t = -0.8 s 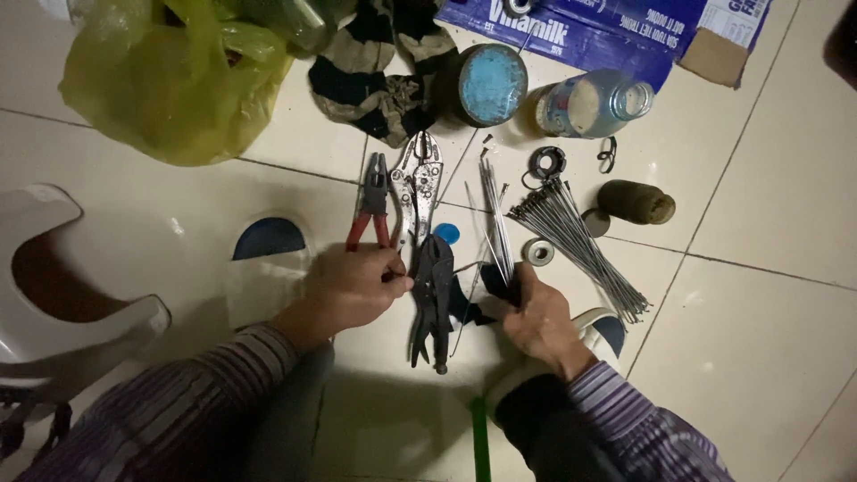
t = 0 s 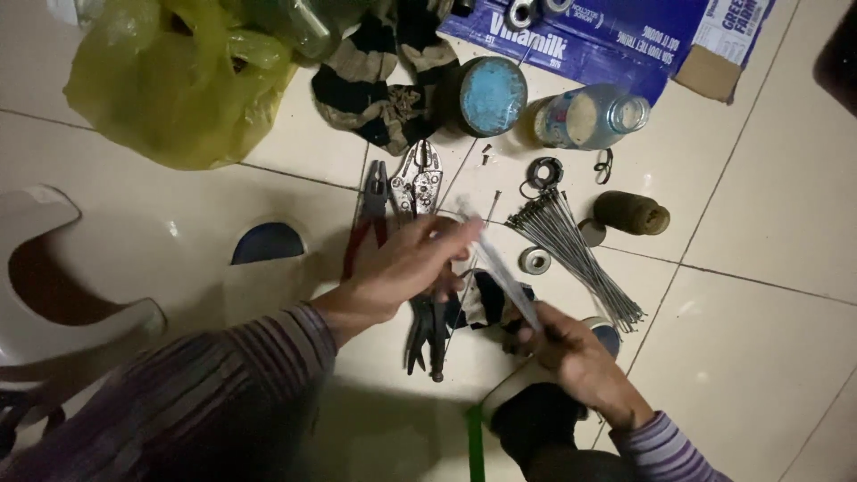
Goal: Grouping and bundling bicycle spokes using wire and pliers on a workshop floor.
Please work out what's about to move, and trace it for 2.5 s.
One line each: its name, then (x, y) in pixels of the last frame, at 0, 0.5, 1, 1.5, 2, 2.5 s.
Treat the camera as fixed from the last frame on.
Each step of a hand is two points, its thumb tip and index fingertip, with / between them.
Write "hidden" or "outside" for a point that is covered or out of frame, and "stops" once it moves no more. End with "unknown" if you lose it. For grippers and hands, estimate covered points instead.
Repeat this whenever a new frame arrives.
small bundle of metal spokes: (506, 278) (481, 284) (593, 281) (554, 205) (660, 231) (593, 227)
left hand: (475, 227)/(478, 242) (433, 199)/(462, 241) (430, 204)/(445, 228) (432, 227)/(440, 244) (440, 225)/(449, 244) (586, 192)/(617, 217)
right hand: (529, 347)/(512, 330) (509, 348)/(500, 338) (606, 295)/(559, 244) (525, 220)/(534, 219) (644, 236)/(631, 238) (666, 295)/(629, 269)

